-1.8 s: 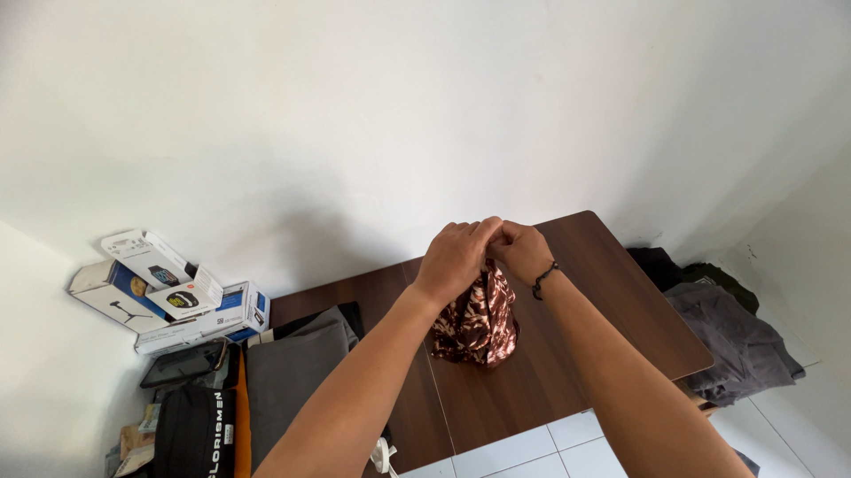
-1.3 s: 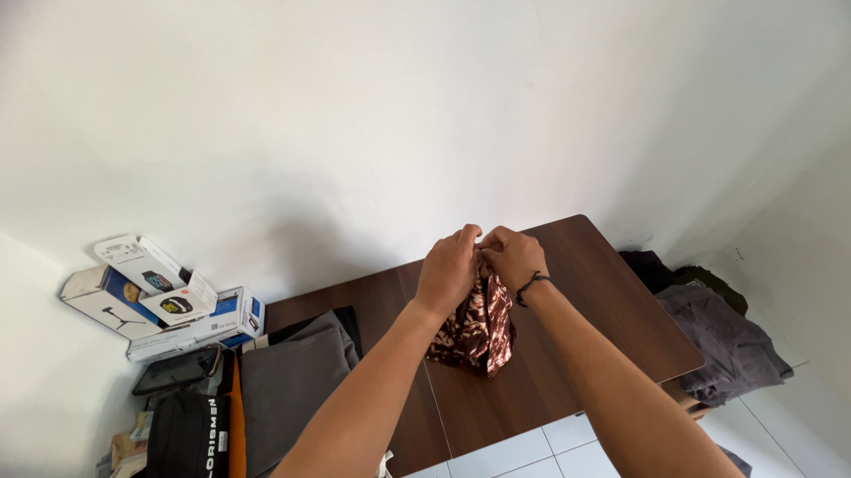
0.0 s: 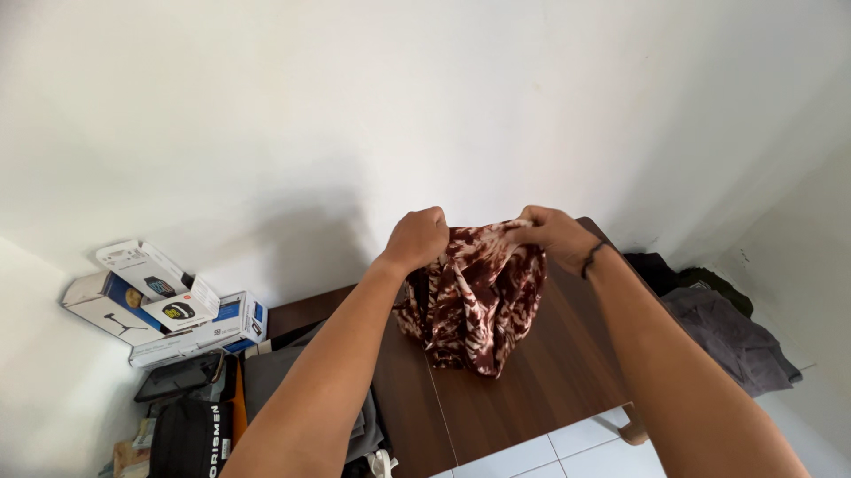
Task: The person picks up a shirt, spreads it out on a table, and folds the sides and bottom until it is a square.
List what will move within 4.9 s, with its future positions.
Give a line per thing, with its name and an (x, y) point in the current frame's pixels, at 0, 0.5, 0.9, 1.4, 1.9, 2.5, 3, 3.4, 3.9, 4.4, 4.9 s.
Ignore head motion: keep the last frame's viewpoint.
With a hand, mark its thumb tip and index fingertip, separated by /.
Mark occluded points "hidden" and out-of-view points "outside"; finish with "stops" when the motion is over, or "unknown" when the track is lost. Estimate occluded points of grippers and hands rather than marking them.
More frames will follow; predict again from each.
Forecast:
brown tie-dye shirt: (473, 292) (453, 288) (443, 296) (457, 309) (449, 303) (443, 301) (437, 303) (437, 310) (445, 306) (452, 312) (448, 314)
left hand: (439, 226)/(438, 239) (461, 211)/(458, 217) (454, 217)/(454, 220) (421, 216)/(428, 235) (423, 222)/(429, 233) (421, 215)/(432, 227) (424, 215)/(435, 230) (434, 215)/(446, 226) (428, 230)/(442, 241) (445, 232)/(451, 245) (457, 246)/(454, 241)
right hand: (507, 237)/(524, 236) (513, 246)/(536, 229) (475, 256)/(468, 254) (467, 266)/(469, 255) (476, 268)/(469, 256) (472, 277)/(485, 271) (451, 298)/(455, 297) (447, 288)/(457, 281) (473, 254)/(466, 247) (469, 259)/(461, 255) (470, 257)/(463, 253)

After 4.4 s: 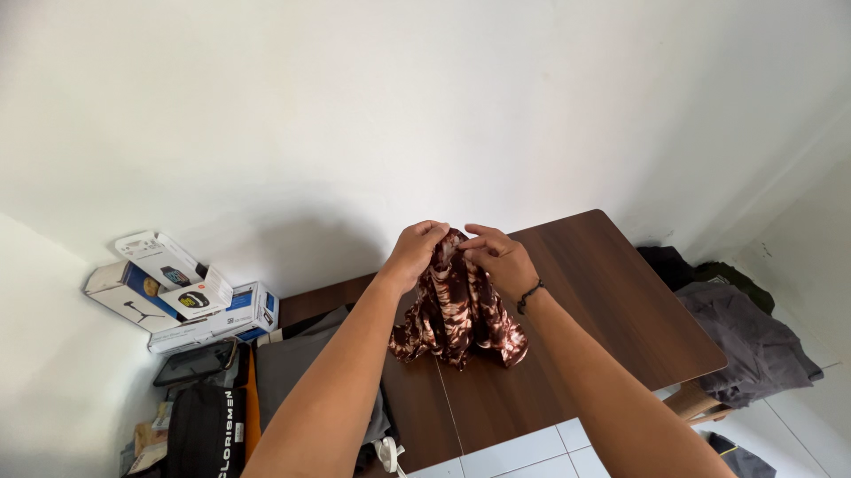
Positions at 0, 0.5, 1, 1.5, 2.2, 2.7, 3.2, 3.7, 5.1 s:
brown tie-dye shirt: (453, 305) (450, 308) (454, 308) (458, 312) (465, 308) (451, 305) (446, 306) (445, 306) (434, 302)
left hand: (447, 227)/(453, 240) (459, 241)/(456, 236) (461, 242)/(456, 229) (467, 244)/(467, 229) (473, 244)/(477, 242) (450, 229)/(457, 237) (441, 246)/(440, 251) (438, 236)/(438, 245) (407, 218)/(409, 228)
right hand: (470, 254)/(462, 249) (472, 251)/(465, 248) (472, 251)/(472, 250) (474, 256)/(477, 253) (484, 240)/(490, 239) (487, 266)/(476, 262) (476, 251)/(486, 249) (464, 254)/(459, 249) (471, 269)/(461, 269)

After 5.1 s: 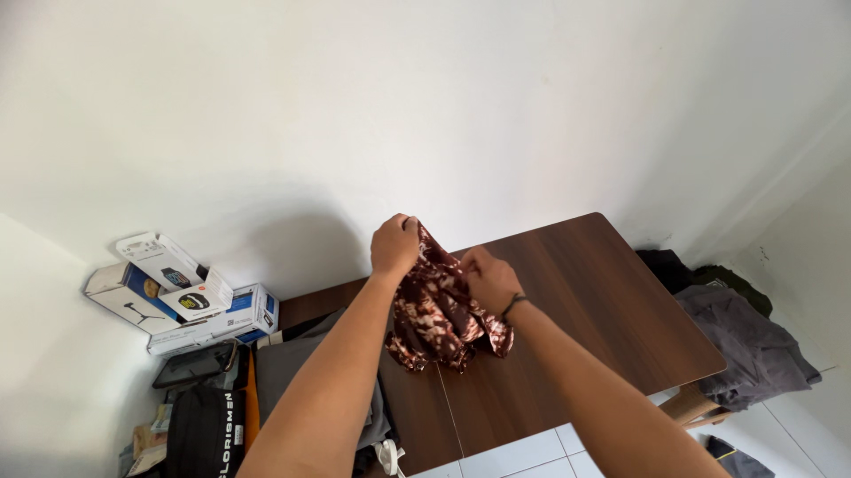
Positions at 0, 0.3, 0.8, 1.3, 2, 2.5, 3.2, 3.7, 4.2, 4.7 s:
brown tie-dye shirt: (439, 303) (433, 303) (436, 300) (442, 309) (476, 304) (495, 307) (497, 304) (496, 312) (501, 316) (497, 310)
left hand: (412, 218)/(414, 228) (405, 220)/(410, 228) (412, 216)/(414, 221) (408, 219)/(410, 223) (454, 235)/(465, 240) (484, 236)/(486, 246) (490, 236)/(489, 246) (492, 247)/(490, 247) (490, 246)/(489, 249) (480, 246)/(484, 238)
right hand: (476, 270)/(466, 270) (439, 287)/(456, 289) (459, 280)/(451, 278) (459, 289)/(458, 275) (493, 247)/(483, 241) (501, 236)/(497, 241) (504, 241)/(502, 243) (501, 251)/(492, 241) (501, 247)/(499, 247) (509, 259)/(512, 251)

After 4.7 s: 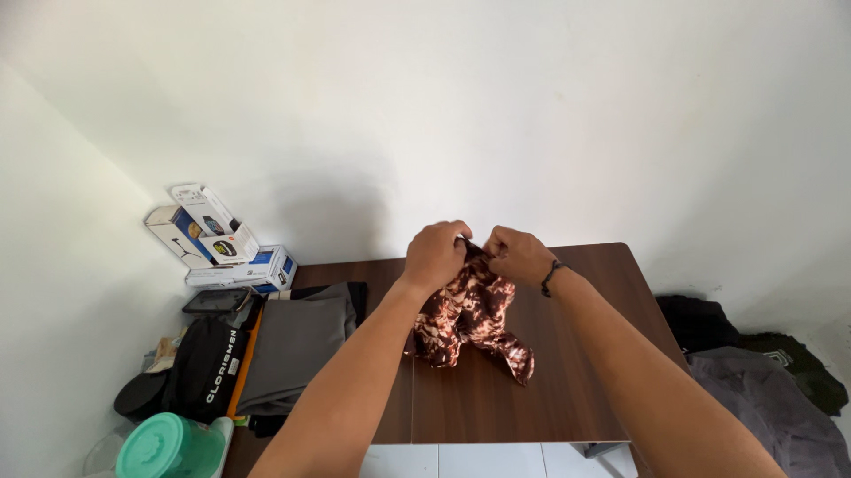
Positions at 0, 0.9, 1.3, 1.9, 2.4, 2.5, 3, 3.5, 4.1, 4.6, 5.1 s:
brown tie-dye shirt: (468, 309) (475, 283) (465, 288) (502, 240) (457, 266) (451, 279) (452, 288) (468, 262) (428, 198) (436, 166) (418, 204)
left hand: (461, 243)/(468, 237) (446, 236)/(447, 223) (465, 223)/(462, 211) (453, 244)/(439, 240) (455, 182)/(421, 171) (489, 240)/(439, 191) (419, 189)/(429, 218) (408, 225)/(413, 206) (295, 142)/(284, 140) (259, 115)/(245, 81) (255, 129)/(235, 98)
right hand: (493, 263)/(499, 257) (542, 215)/(537, 212) (494, 204)/(487, 205) (565, 106)/(552, 112) (470, 212)/(476, 226) (475, 191)/(477, 211) (451, 237)/(462, 210) (496, 173)/(489, 174) (566, 135)/(566, 126) (571, 70)/(572, 44) (559, 146)/(577, 132)

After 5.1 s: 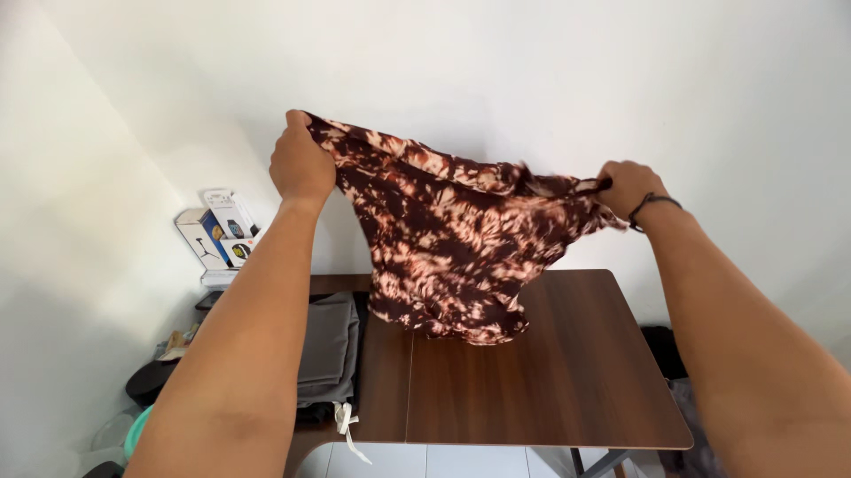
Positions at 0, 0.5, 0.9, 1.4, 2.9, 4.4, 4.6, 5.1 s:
brown tie-dye shirt: (452, 232) (480, 288) (521, 359) (577, 134) (539, 325) (500, 392) (500, 388) (505, 364)
left hand: (316, 150)/(304, 122) (292, 211)/(280, 201) (349, 262)/(348, 260) (454, 169)/(449, 173) (424, 390)/(427, 390) outside outside (385, 440)/(367, 424)
right hand: (585, 193)/(602, 182) (647, 234)/(649, 230) (697, 262)/(688, 262) (786, 127)/(771, 139) (467, 235)/(460, 211) outside (643, 461)/(656, 468) (694, 374)/(698, 366)

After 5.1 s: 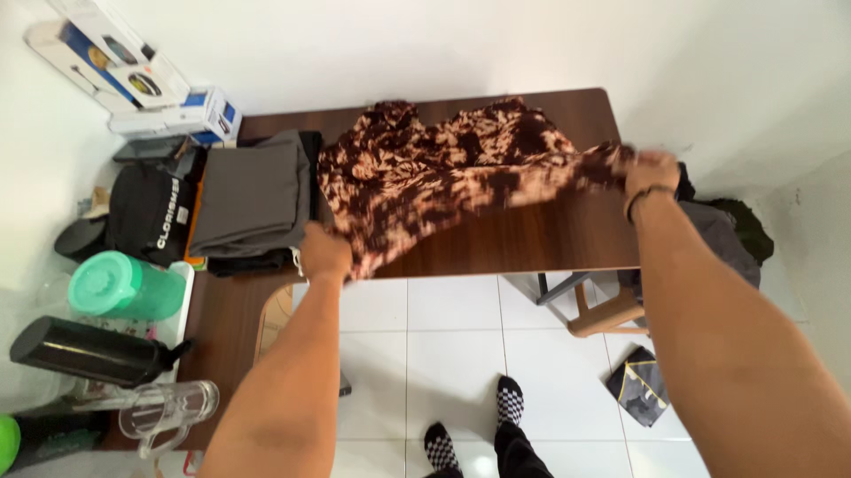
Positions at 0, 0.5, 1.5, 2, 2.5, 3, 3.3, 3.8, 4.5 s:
brown tie-dye shirt: (445, 170) (472, 209) (478, 182) (479, 187) (467, 180) (458, 182) (474, 182) (470, 179) (473, 200)
left hand: (337, 240)/(319, 230) (362, 283)/(356, 282) (451, 124)/(440, 105) (403, 122)/(398, 116) (396, 150)/(374, 138) (367, 137)/(362, 110) (362, 101)/(358, 96) (346, 90)/(356, 97) (334, 147)/(338, 148)
right hand: (622, 167)/(627, 160) (624, 247)/(640, 240) (504, 118)/(514, 104) (540, 124)/(549, 109) (435, 144)/(434, 128) (500, 123)/(493, 103) (529, 111)/(534, 108) (545, 108)/(548, 108) (565, 116)/(563, 118)

